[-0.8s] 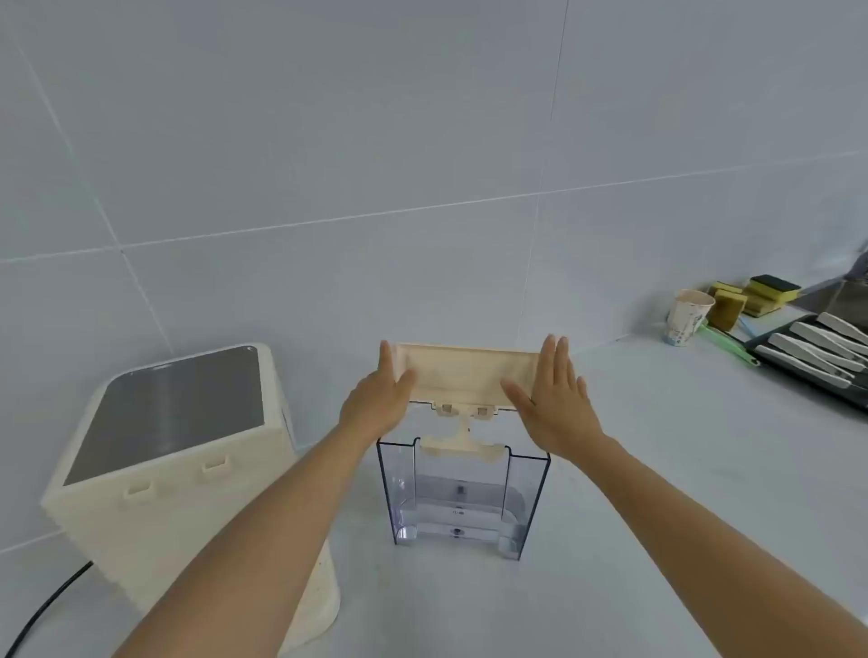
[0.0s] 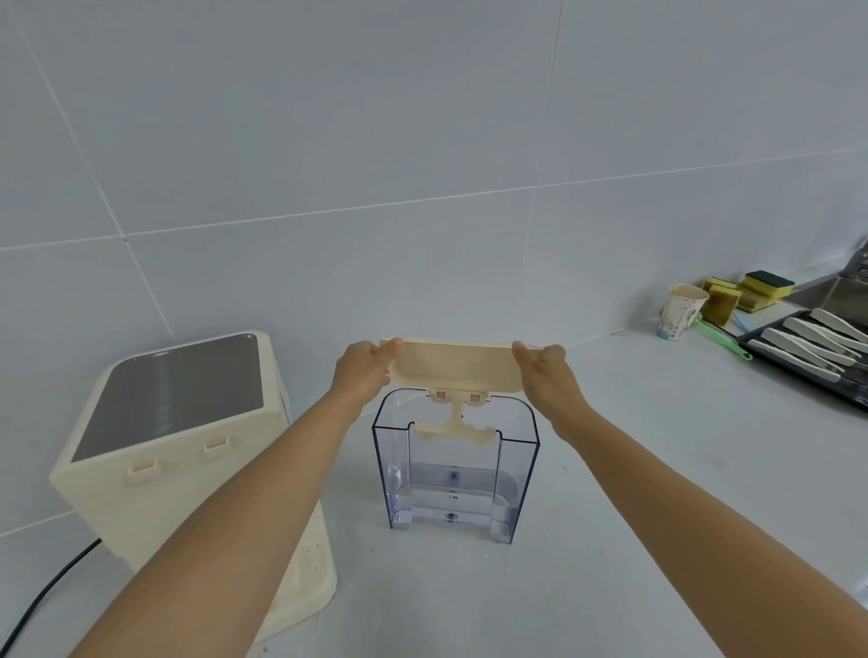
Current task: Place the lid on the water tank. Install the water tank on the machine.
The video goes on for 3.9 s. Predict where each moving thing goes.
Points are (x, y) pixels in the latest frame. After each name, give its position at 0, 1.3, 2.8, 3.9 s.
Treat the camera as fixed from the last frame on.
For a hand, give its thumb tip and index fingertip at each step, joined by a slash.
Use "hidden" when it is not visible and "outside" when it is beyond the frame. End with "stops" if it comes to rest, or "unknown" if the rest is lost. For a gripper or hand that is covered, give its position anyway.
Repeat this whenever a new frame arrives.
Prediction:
cream plastic tank lid: (457, 368) (454, 416) (425, 446) (432, 447)
clear plastic water tank: (454, 472) (454, 472) (425, 540) (419, 555)
left hand: (397, 335)/(389, 362) (379, 417)/(375, 408) (412, 403)/(423, 398) (437, 480)/(433, 447)
right hand: (520, 341)/(534, 352) (515, 436)/(529, 431) (411, 474)/(442, 493) (389, 416)/(404, 412)

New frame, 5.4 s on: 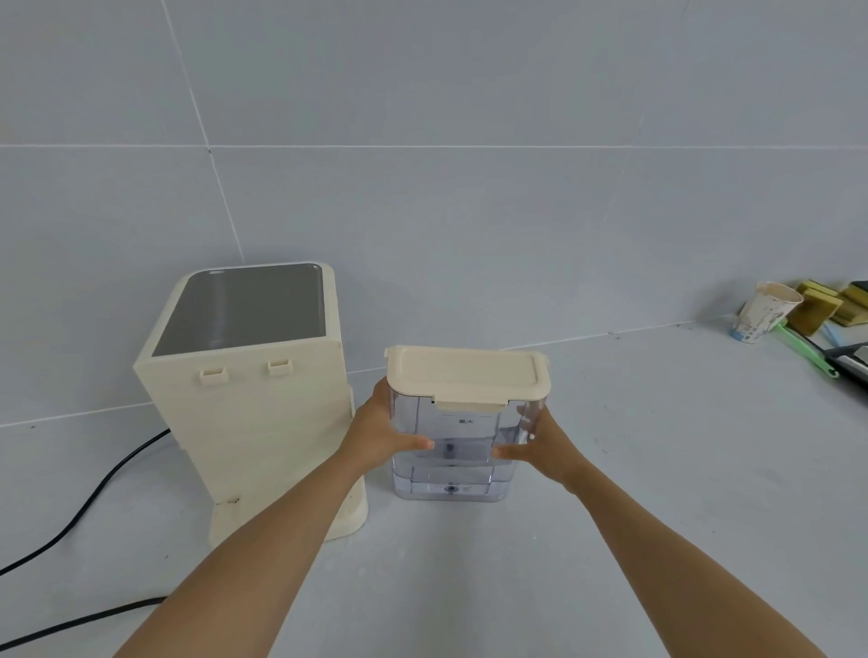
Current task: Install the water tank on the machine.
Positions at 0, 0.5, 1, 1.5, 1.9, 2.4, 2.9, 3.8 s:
cream plastic tank lid: (468, 374) (459, 381) (343, 345) (243, 321) (240, 318) (243, 332) (251, 354) (257, 378)
clear plastic water tank: (458, 446) (449, 456) (348, 442) (253, 432) (251, 427) (254, 434) (260, 451) (266, 468)
left hand: (434, 440)/(404, 376) (424, 454)/(394, 388) (310, 448)/(261, 372) (208, 437)/(153, 365) (200, 428)/(158, 349) (208, 441)/(177, 366) (212, 455)/(180, 385) (218, 471)/(186, 400)
right hand: (489, 451)/(513, 389) (484, 460)/(503, 404) (387, 435)/(404, 349) (297, 426)/(312, 351) (291, 422)/(311, 359) (288, 430)/(316, 367) (290, 445)/(324, 377) (297, 462)/(334, 393)

